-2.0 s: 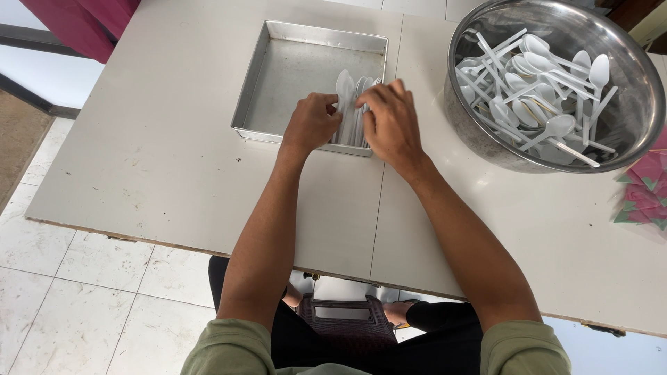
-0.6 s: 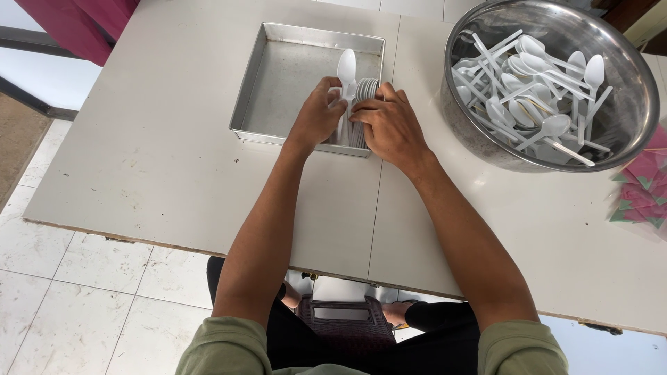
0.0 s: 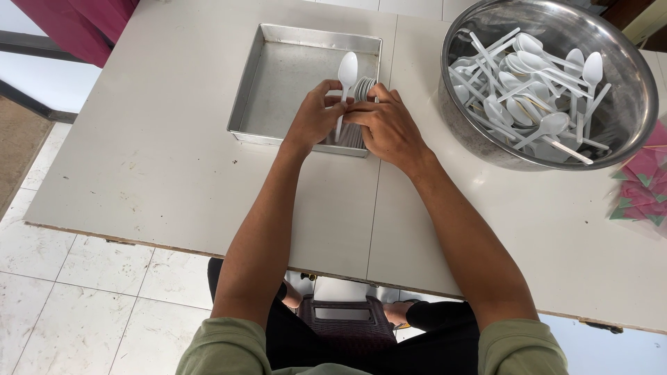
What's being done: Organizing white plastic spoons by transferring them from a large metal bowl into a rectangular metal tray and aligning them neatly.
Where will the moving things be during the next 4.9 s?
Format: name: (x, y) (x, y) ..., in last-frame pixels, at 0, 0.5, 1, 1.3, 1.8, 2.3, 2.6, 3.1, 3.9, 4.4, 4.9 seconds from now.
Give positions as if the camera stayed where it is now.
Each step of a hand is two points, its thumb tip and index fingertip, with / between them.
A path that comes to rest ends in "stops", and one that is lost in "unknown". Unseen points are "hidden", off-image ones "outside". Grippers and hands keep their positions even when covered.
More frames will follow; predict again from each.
left hand: (343, 109)/(347, 88) (338, 116)/(339, 98) (340, 116)/(343, 103) (344, 116)/(350, 99) (348, 122)/(349, 102) (359, 125)/(354, 105) (358, 126)/(354, 106) (366, 132)/(351, 106) (371, 130)/(358, 92) stops
right hand: (364, 121)/(345, 126) (363, 121)/(352, 133) (361, 120)/(354, 131) (362, 121)/(355, 131) (368, 109)/(357, 114) (383, 103)/(376, 88) (384, 104)/(373, 93) (383, 111)/(370, 99) (386, 108)/(373, 97) (388, 105)/(375, 98) (381, 116)/(372, 108)

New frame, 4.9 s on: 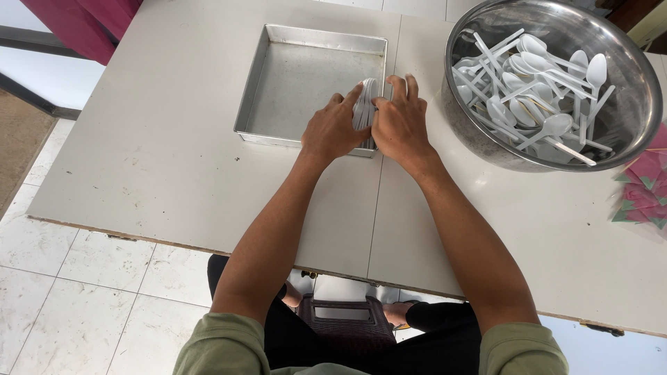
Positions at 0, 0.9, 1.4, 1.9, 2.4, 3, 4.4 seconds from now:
left hand: (377, 129)/(360, 87) (354, 117)/(354, 84) (351, 114)/(352, 87) (356, 118)/(353, 95) (361, 117)/(358, 98) (357, 111)/(356, 100) (360, 113)/(360, 107)
right hand: (384, 114)/(375, 106) (370, 112)/(369, 106) (370, 117)/(372, 110) (374, 134)/(378, 128) (392, 98)/(400, 90) (532, 85)/(531, 84) (517, 13)/(522, 29)

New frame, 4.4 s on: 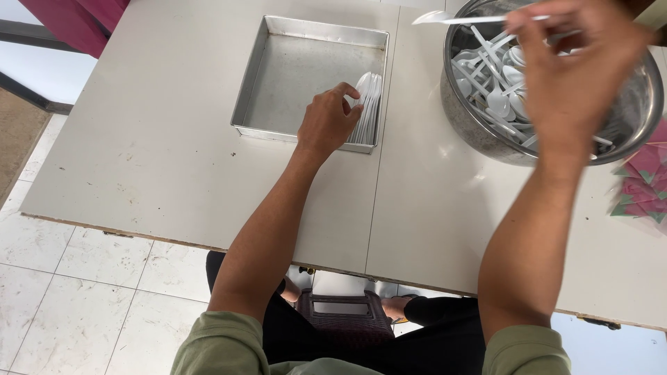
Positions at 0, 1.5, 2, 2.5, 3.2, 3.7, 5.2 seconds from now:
white plastic spoon: (474, 20) (353, 98) (341, 91) (341, 102) hidden hidden hidden
left hand: (357, 107)/(357, 101) (347, 108)/(346, 104) (336, 100)/(339, 100) (341, 104)/(335, 98) (348, 106)/(349, 84) (355, 107)/(361, 87) (363, 74)/(383, 75)
right hand: (516, 4)/(522, 20) (370, 101)/(366, 98) (384, 93)/(379, 96) (383, 96)/(379, 99) (381, 101)/(375, 86) (393, 84)/(388, 80) (395, 95)/(392, 83)

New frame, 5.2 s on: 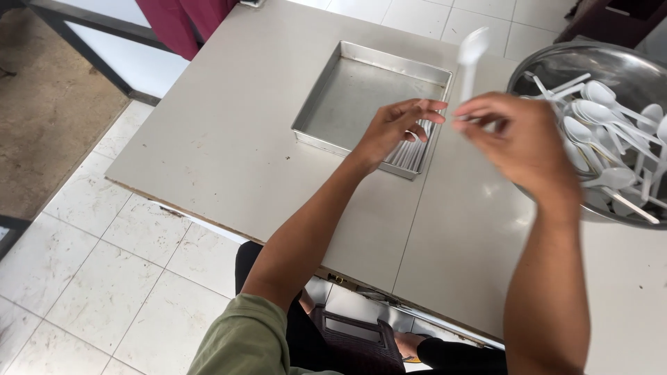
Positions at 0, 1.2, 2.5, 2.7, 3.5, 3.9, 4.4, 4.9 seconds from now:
white plastic spoon: (468, 73) (396, 123) hidden hidden hidden hidden hidden hidden
white plastic spoon: hidden hidden (579, 68) (499, 103) (405, 82) (393, 121) (395, 120) hidden
left hand: (426, 102)/(444, 106) (388, 130)/(379, 140) (435, 118)/(441, 86) (456, 132)/(467, 98) (395, 97)/(399, 90) (385, 126)/(389, 118) (404, 130)/(392, 112) (407, 132)/(403, 113)
right hand: (456, 125)/(455, 114) (556, 141)/(554, 140) (616, 98)/(584, 89) (537, 102)/(512, 100) (530, 98)/(523, 70) (552, 101)/(536, 86) (582, 117)/(581, 107) (556, 147)/(562, 134)

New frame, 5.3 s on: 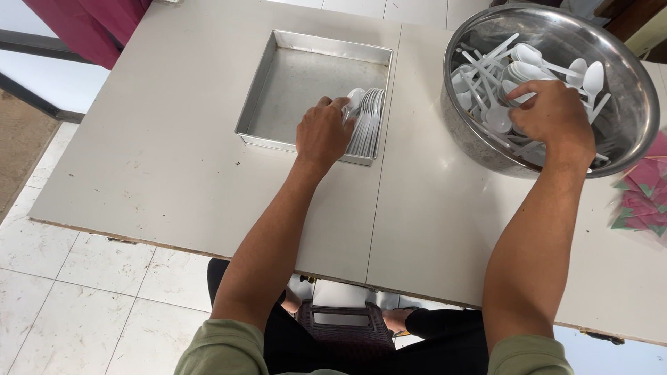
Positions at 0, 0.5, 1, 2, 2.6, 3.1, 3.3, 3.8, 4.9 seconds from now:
white plastic spoon: hidden hidden (549, 54) (387, 92) (372, 84) (334, 108) (342, 109) hidden hidden
left hand: (352, 118)/(347, 100) (352, 117)/(347, 100) (352, 115)/(346, 99) (369, 95)/(380, 91) (362, 94)/(364, 90) (327, 119)/(331, 98) (336, 119)/(339, 107) (371, 129)/(366, 89) (371, 136)/(379, 110)
right hand: (519, 115)/(507, 102) (503, 123)/(508, 120) (589, 53)/(587, 45) (420, 80)/(405, 85) (435, 63)/(431, 53) (502, 84)/(505, 86) (482, 91)/(484, 94) (482, 90)/(484, 94) (474, 95)/(479, 87)

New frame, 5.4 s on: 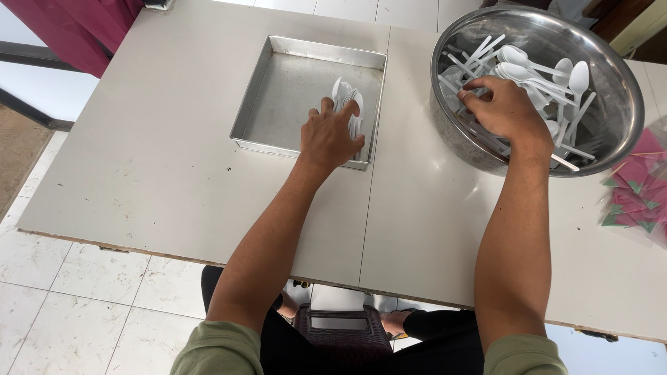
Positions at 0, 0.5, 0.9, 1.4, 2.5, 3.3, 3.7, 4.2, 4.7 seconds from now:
large steel bowl: (537, 92) (537, 92) (537, 92) (537, 92) (539, 93) (523, 103) stops
bunch of white plastic spoons: (348, 117) (340, 108) (339, 105) (338, 105) (349, 81) (370, 81) (444, 69) (500, 112) (498, 115)
left hand: (358, 136)/(353, 115) (343, 133)/(346, 113) (333, 130)/(346, 112) (332, 130)/(344, 110) (340, 116)/(349, 85) (354, 120)/(366, 88) (417, 105)/(440, 73) (497, 128)/(502, 105) (404, 139)/(400, 109)
right hand: (463, 95)/(467, 86) (462, 97)/(465, 87) (462, 92)/(462, 91) (463, 92)/(463, 89) (456, 110)/(455, 108) (435, 105)/(431, 116) (497, 83)/(484, 92) (532, 86)/(520, 98) (524, 82)/(523, 104)

